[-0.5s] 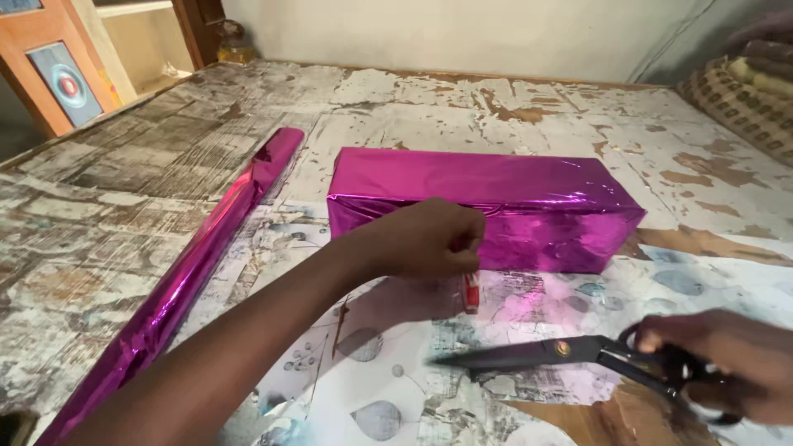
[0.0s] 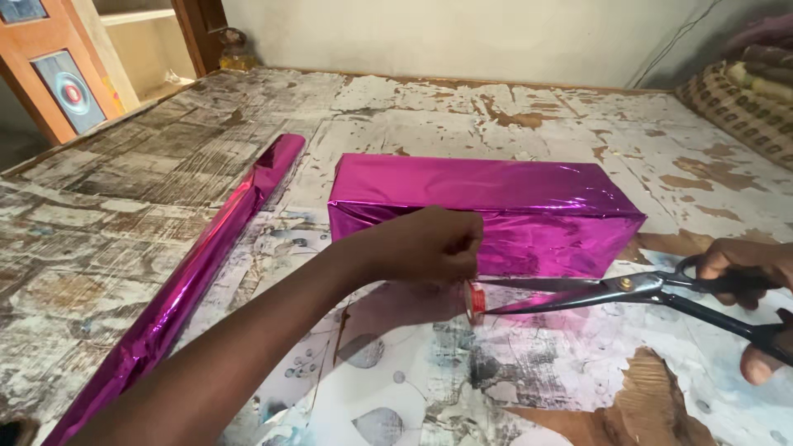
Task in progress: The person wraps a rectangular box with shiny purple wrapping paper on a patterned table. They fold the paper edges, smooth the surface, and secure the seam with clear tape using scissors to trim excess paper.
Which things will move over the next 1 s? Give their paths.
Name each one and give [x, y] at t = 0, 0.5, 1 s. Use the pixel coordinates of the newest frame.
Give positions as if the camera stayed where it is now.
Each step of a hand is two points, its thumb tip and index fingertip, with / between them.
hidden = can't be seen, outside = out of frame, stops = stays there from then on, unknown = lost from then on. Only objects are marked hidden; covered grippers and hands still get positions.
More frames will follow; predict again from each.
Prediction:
large black scissors: [647, 289] [654, 282] [660, 305]
small clear tape roll with red core: [476, 301] [493, 299] [490, 297]
right hand: [745, 372]/[705, 285] [754, 361]/[717, 284] [790, 355]/[737, 295]

